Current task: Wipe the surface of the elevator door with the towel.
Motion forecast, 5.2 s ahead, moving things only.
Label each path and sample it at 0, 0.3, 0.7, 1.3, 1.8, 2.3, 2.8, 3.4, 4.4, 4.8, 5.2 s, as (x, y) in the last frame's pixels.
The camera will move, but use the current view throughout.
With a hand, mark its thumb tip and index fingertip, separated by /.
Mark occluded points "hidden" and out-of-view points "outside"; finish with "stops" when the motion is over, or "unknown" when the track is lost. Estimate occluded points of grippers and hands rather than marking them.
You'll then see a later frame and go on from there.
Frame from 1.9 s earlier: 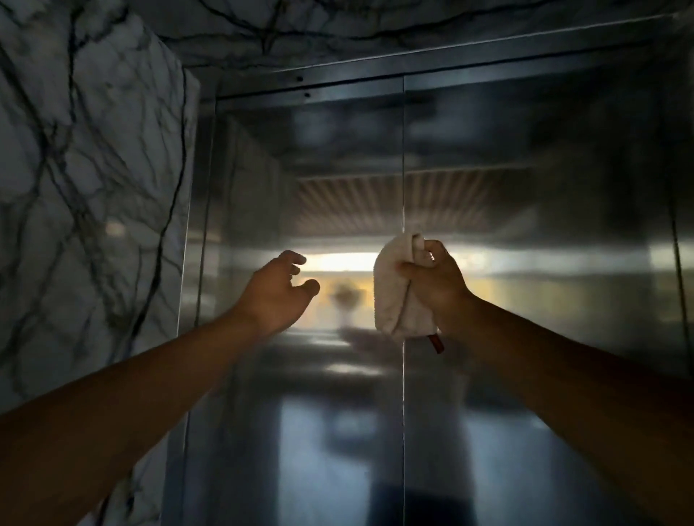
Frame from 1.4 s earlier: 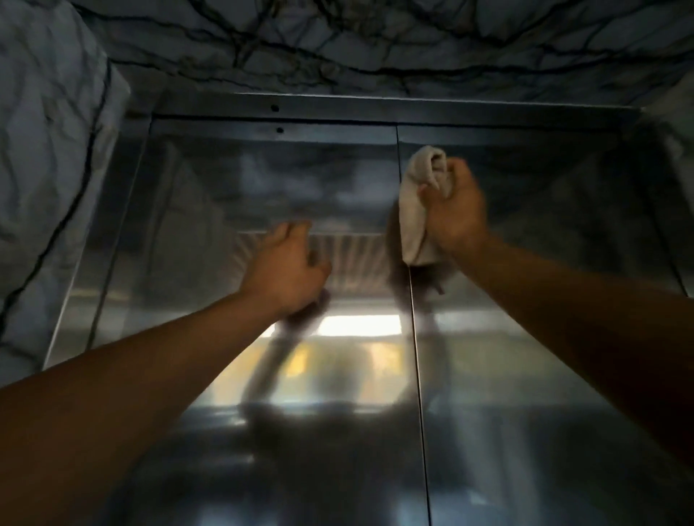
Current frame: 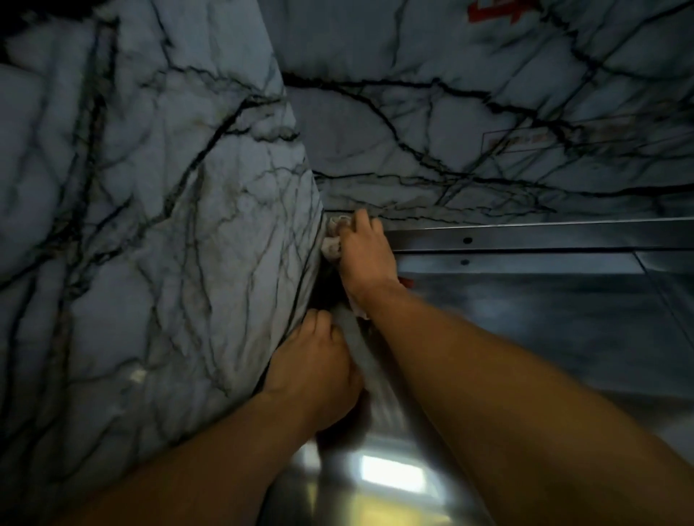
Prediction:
small beige towel: (337, 241) (336, 254) (350, 263) (621, 276) outside outside outside outside outside outside hidden
left hand: (358, 357)/(339, 333) (357, 346)/(333, 310) (347, 367)/(321, 357) (449, 334)/(423, 328) outside outside outside outside outside unknown
right hand: (348, 255)/(342, 228) (336, 270)/(343, 252) (348, 268)/(353, 258) (607, 269)/(611, 247) outside outside outside outside outside unknown

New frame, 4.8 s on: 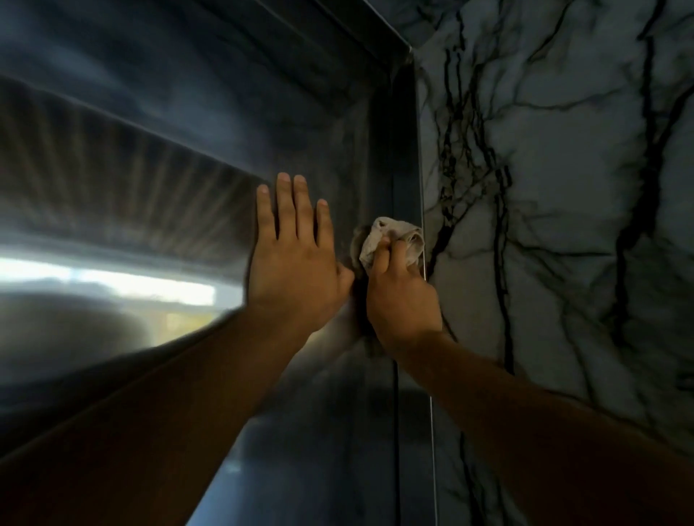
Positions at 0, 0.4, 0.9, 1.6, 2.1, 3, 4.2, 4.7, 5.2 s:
small beige towel: (390, 243) (391, 330) (393, 467) outside outside outside outside outside outside
left hand: (353, 257)/(322, 192) (341, 443)/(333, 372) outside/(326, 506) outside outside outside unknown
right hand: (379, 271)/(391, 230) (381, 382)/(390, 343) outside/(382, 501) outside outside outside outside outside outside

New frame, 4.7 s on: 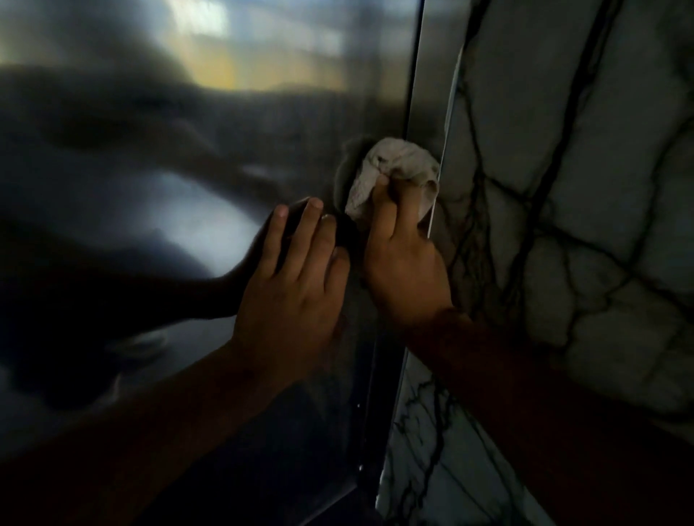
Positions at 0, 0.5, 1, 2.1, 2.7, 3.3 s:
small beige towel: (393, 177) (379, 300) (370, 381) (356, 495) (345, 509) outside
left hand: (334, 290)/(326, 248) (325, 346)/(322, 322) (310, 438)/(316, 397) outside/(291, 496) outside outside
right hand: (377, 230)/(383, 191) (369, 333)/(372, 310) (364, 410)/(363, 386) (352, 516)/(352, 486) outside/(364, 483) outside

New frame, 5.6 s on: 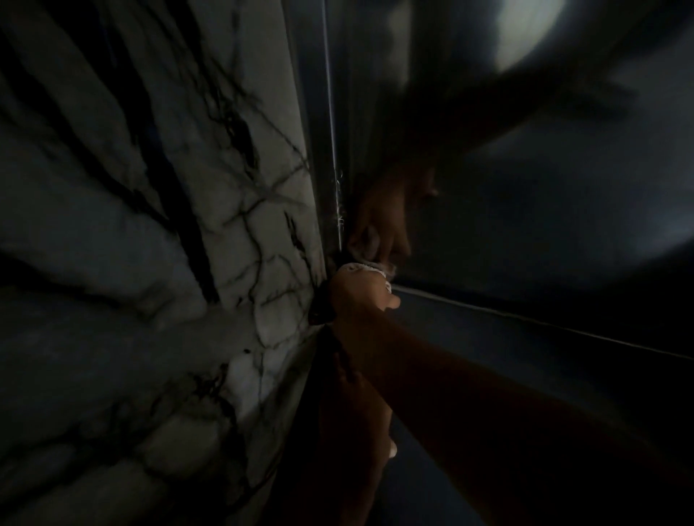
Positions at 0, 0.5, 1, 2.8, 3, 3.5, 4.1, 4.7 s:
small beige towel: hidden (348, 284) (356, 215) hidden hidden hidden hidden hidden

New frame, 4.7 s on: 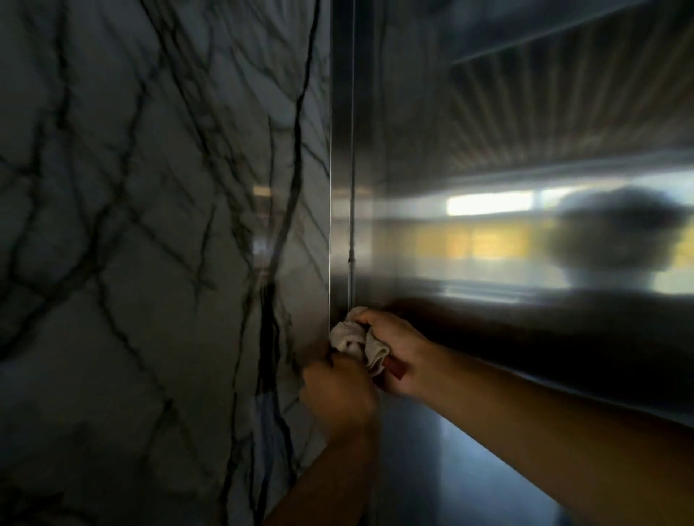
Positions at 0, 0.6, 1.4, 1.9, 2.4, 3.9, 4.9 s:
small beige towel: (358, 342) (358, 221) (356, 237) (363, 216) (358, 72) outside outside
left hand: (332, 357)/(337, 363) (332, 232)/(336, 233) (304, 281)/(310, 230) (343, 253)/(350, 218) (342, 130)/(333, 95) outside outside
right hand: (347, 321)/(348, 324) (348, 205)/(339, 207) (350, 265)/(361, 229) (350, 246)/(361, 210) (350, 87)/(354, 72) outside outside

